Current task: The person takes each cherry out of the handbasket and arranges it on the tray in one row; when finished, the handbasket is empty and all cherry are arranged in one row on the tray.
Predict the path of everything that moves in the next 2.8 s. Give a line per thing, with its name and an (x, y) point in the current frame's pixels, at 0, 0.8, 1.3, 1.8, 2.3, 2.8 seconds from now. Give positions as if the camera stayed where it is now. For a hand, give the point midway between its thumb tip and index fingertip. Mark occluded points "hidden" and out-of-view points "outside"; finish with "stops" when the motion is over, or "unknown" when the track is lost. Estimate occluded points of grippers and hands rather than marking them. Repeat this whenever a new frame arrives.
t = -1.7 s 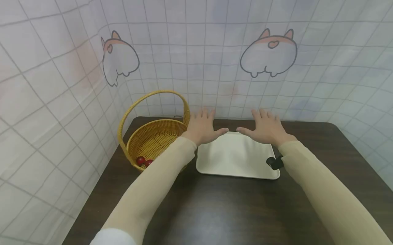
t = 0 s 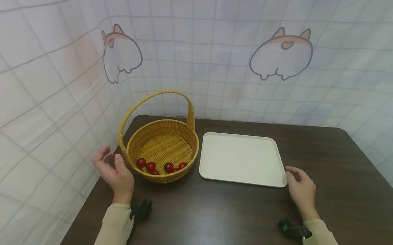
left hand: (117, 150) (133, 153) (139, 155) stops
right hand: (284, 168) (283, 164) (241, 147) (183, 147) (167, 160) (165, 165)

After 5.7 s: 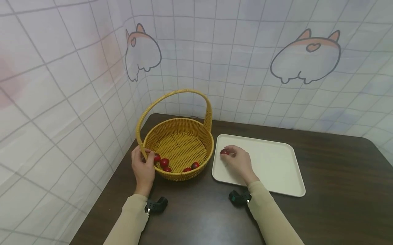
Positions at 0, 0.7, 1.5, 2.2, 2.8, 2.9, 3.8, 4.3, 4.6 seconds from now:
red cherry: (195, 165) (195, 165) (195, 165) (195, 165) hidden hidden (192, 151) (220, 141) (234, 143)
right hand: (221, 151) (221, 150) (229, 144) (199, 148) (189, 162) (190, 164) (188, 151) (216, 141) (230, 143)

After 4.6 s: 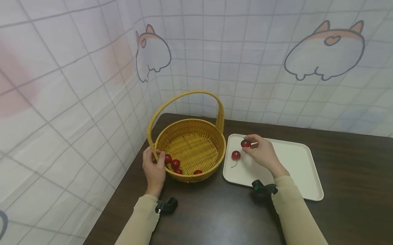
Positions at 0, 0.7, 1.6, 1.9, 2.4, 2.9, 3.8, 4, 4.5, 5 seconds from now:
red cherry: (246, 144) (247, 154) (244, 156) stops
right hand: (241, 143) (242, 153) (239, 155) (240, 154) (243, 149) (231, 139) (196, 162) (196, 165) (194, 171) (191, 167)

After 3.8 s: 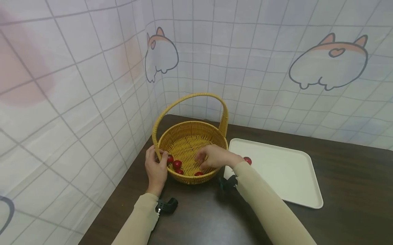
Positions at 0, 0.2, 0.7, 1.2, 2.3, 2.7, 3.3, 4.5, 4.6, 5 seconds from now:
red cherry: (199, 174) (199, 174) (197, 173) (193, 169) (232, 152) (252, 156) (261, 162) (258, 164) stops
right hand: (197, 163) (197, 167) (195, 173) (193, 168) (230, 151) (248, 156) (257, 161) (254, 162) (255, 163) (257, 159)

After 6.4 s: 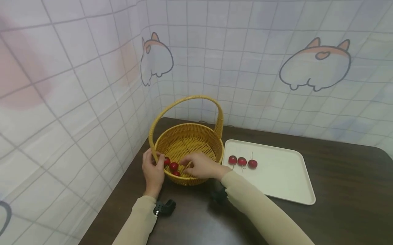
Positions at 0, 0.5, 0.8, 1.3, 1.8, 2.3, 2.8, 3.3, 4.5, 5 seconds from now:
red cherry: (177, 174) (177, 174) (177, 174) (178, 171) (190, 156) (211, 155) (239, 160) (259, 156) (262, 165) (262, 165)
right hand: (183, 165) (178, 169) (178, 171) (178, 171) (188, 154) (208, 154) (235, 157) (255, 153) (258, 162) (258, 161)

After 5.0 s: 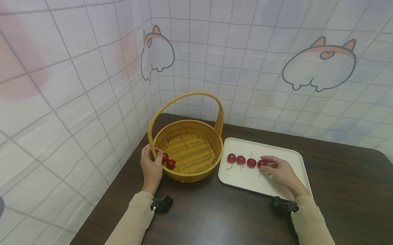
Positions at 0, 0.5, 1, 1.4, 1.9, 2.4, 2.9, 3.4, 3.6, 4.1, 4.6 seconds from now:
right hand: (258, 160) (258, 161) (258, 161) (263, 155) (243, 147) (205, 144) (181, 149) (167, 163) (169, 164) (170, 167) (175, 162)

